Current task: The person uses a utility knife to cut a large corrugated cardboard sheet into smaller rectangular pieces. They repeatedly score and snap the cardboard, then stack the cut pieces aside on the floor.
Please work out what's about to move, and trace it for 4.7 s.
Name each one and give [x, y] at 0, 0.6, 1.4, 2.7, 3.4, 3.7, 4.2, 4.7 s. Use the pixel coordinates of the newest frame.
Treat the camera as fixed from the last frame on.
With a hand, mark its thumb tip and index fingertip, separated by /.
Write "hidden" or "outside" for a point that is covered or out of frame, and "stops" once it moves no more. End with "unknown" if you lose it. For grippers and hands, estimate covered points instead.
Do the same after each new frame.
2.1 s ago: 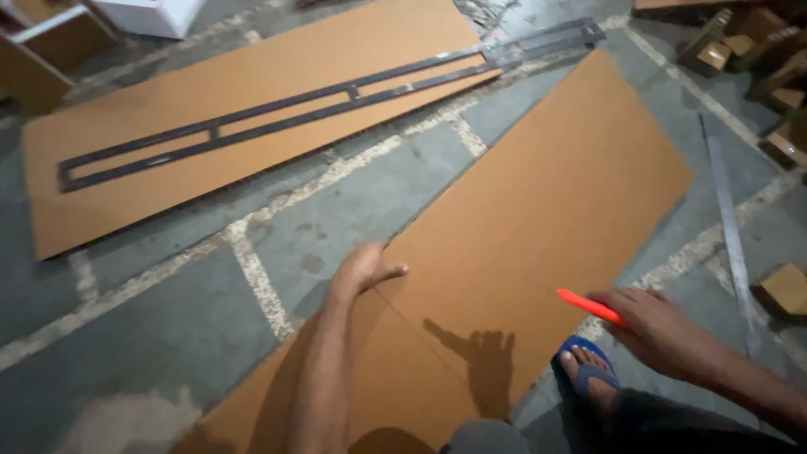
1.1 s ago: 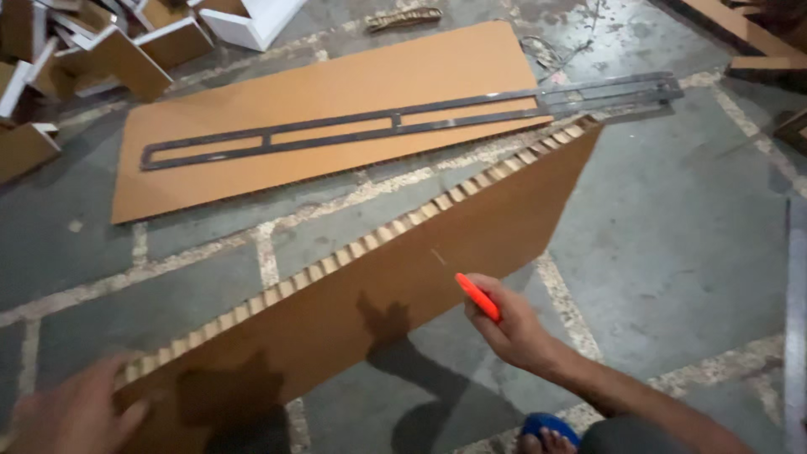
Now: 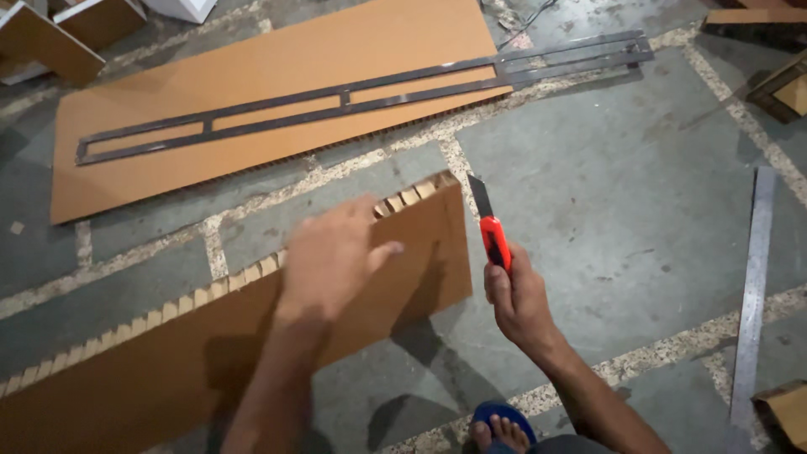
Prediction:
orange utility knife: [494, 240] [506, 233] [504, 246] [476, 204] [477, 292] [513, 278] [528, 211] [555, 292]
large honeycomb cardboard sheet: [240, 347] [258, 318] [254, 319] [259, 322] [262, 307] [251, 320] [427, 272] [425, 269]
long thin cardboard strip: hidden hidden hidden hidden [461, 190] [496, 152] [562, 147] [590, 191]
left hand: [397, 248]/[367, 216] [439, 216]/[423, 177] [436, 201]/[421, 182] [446, 200]/[434, 168] [439, 201]/[426, 168] [442, 205]/[429, 179] [454, 221]/[446, 182] [446, 224]/[435, 184]
right hand: [496, 266]/[492, 242] [502, 264]/[505, 225] [504, 261]/[499, 254] [482, 259]/[484, 213] [490, 337]/[484, 299] [508, 304]/[519, 268] [532, 230]/[540, 211] [551, 312]/[558, 299]

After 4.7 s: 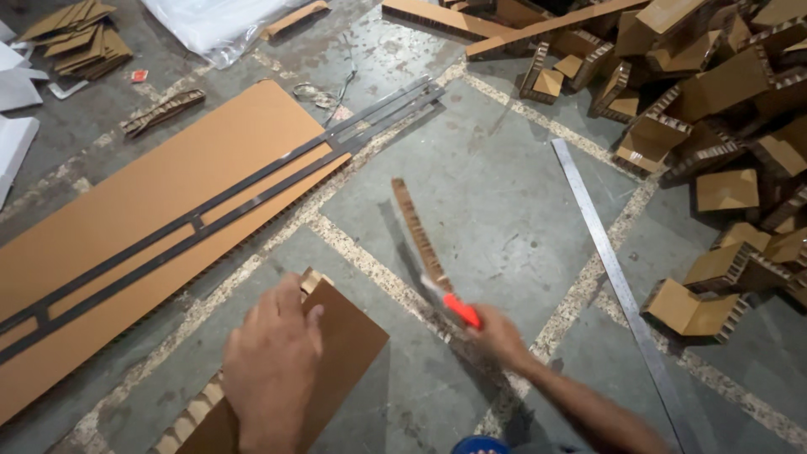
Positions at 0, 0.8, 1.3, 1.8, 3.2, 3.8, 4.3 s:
orange utility knife: [460, 310] [475, 282] [353, 281] [347, 279] [421, 315] [390, 292] [341, 289]
large honeycomb cardboard sheet: [315, 366] outside [189, 453] [198, 451] outside [191, 453] [209, 425]
left hand: [319, 312]/[292, 282] outside/[109, 446] [290, 306]/[264, 297] [295, 304]/[267, 292] [228, 396]/[185, 374] [286, 313]/[254, 307] [302, 301]/[274, 289]
right hand: [465, 330]/[466, 315] [471, 302]/[471, 272] [383, 319]/[360, 287] [378, 318]/[356, 283] [436, 332]/[413, 304] [400, 327]/[391, 289] [368, 330]/[347, 297]

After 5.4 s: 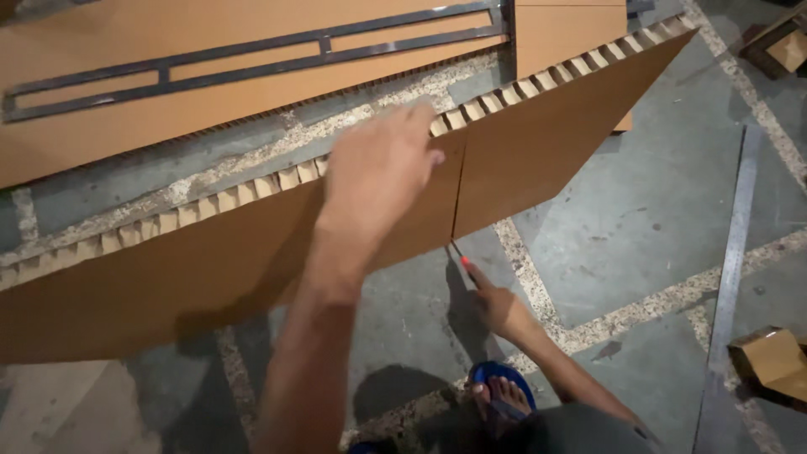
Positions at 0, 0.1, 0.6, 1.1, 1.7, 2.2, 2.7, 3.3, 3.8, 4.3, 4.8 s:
orange utility knife: [467, 264] [482, 268] [517, 160] [515, 246] [567, 213] [496, 147] [477, 129] [459, 215] [478, 246] [546, 218] [604, 196]
large honeycomb cardboard sheet: [309, 233] [239, 255] [212, 278] [279, 254] [322, 226] [349, 192] [343, 187] [341, 195] [254, 234] [288, 237] [415, 175]
rectangular cardboard panel: [561, 132] [561, 132] [438, 111] [423, 211] [446, 258] stops
left hand: [436, 153]/[416, 124] [406, 169]/[380, 139] [156, 308]/[125, 274] [243, 269]/[221, 225] [344, 186]/[308, 145] [436, 134]/[412, 97] [429, 135]/[407, 97] [426, 132]/[396, 101] [417, 125]/[391, 83] [325, 197]/[297, 127] [426, 171]/[405, 130]
right hand: [477, 298]/[472, 260] [495, 306]/[492, 266] [517, 169]/[525, 141] [511, 254]/[510, 237] [557, 238]/[580, 199] [506, 201]/[507, 151] [488, 193]/[487, 135] [469, 256]/[464, 219] [482, 269]/[479, 237] [545, 239]/[552, 203] [575, 219]/[615, 184]

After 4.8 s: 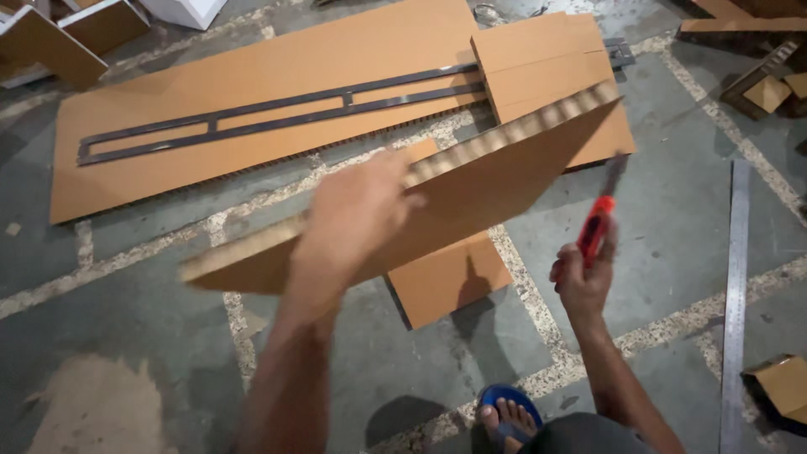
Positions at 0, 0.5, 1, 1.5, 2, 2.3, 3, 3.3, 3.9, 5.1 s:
orange utility knife: [595, 228] [500, 214] [454, 194] [444, 188] [452, 276] [465, 281] [559, 233] [512, 232] [523, 227] [464, 223]
large honeycomb cardboard sheet: [410, 208] [435, 199] [421, 196] [409, 202] [409, 201] [334, 247] [398, 259] [390, 258] [374, 251] [381, 245]
left hand: [419, 204]/[401, 170] [429, 194]/[405, 164] [414, 181]/[389, 161] [414, 180]/[388, 161] [409, 183]/[385, 162] [383, 197]/[355, 166] [278, 269]/[257, 240] [269, 238]/[253, 222] [447, 240]/[435, 220] [437, 218]/[421, 199]
right hand: [569, 250]/[604, 217] [497, 259]/[512, 216] [464, 245]/[461, 198] [454, 239]/[454, 194] [468, 312]/[458, 279] [479, 303]/[462, 265] [525, 248]/[531, 237] [489, 250]/[496, 248] [508, 242]/[509, 228] [471, 260]/[468, 225]

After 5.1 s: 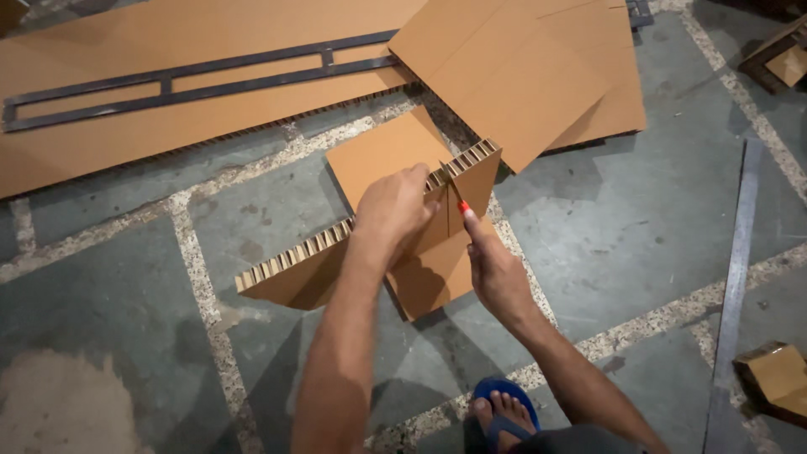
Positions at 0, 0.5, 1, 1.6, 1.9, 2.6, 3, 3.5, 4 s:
orange utility knife: [464, 209] [453, 200] [461, 262] [541, 231] [511, 235] [466, 208] [468, 264] [532, 229] [475, 232]
large honeycomb cardboard sheet: [372, 233] [377, 236] [360, 243] [382, 246] [406, 222] [420, 226] [398, 239] [415, 234] [441, 211]
left hand: [435, 204]/[417, 181] [430, 206]/[410, 185] [427, 205]/[407, 184] [458, 220]/[445, 174] [413, 221]/[395, 205] [425, 219]/[409, 196] [428, 223]/[408, 201] [450, 219]/[440, 186] [429, 229]/[415, 208]
right hand: [470, 249]/[469, 212] [463, 240]/[460, 201] [475, 292]/[466, 256] [524, 254]/[550, 213] [505, 258]/[521, 220] [477, 248]/[471, 207] [485, 305]/[476, 266] [525, 256]/[538, 208] [480, 269]/[484, 231]

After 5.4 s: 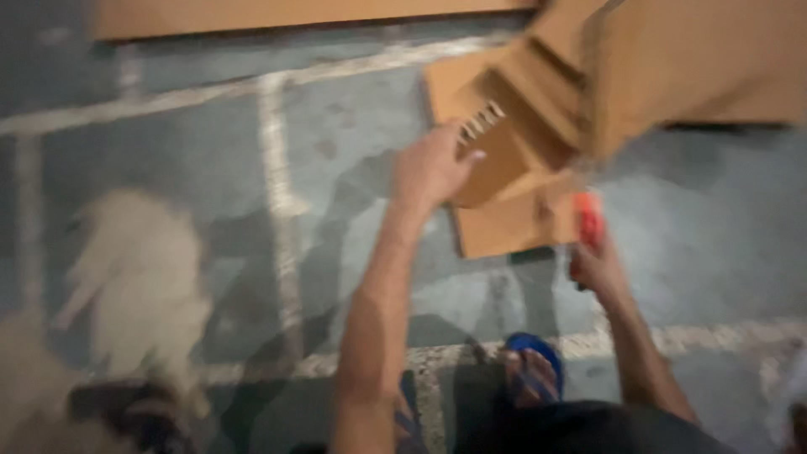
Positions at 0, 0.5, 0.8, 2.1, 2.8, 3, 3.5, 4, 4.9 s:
orange utility knife: [588, 222] [585, 230] [575, 243] [541, 200] [510, 242] [520, 249] [540, 293] [542, 304] [542, 304]
large honeycomb cardboard sheet: [485, 158] [529, 206] [516, 226] [518, 193] [501, 192] [474, 178] [464, 231] [419, 265] [650, 70]
short narrow cardboard strip: hidden hidden hidden hidden [584, 144] [584, 144] [584, 144] [603, 158] hidden
left hand: [479, 157]/[461, 130] [475, 257]/[471, 242] [450, 241]/[425, 225] [517, 189]/[513, 162] [508, 178]/[505, 149] [459, 156]/[448, 129] [427, 209]/[426, 192] [382, 237]/[378, 227] [509, 207]/[494, 185]
right hand: [572, 237]/[574, 225] [550, 234]/[557, 228] [541, 252]/[548, 242] [544, 240]/[555, 199] [525, 267]/[522, 234] [533, 275]/[530, 240] [532, 258]/[537, 233] [527, 219]/[537, 206] [651, 94]/[681, 53]

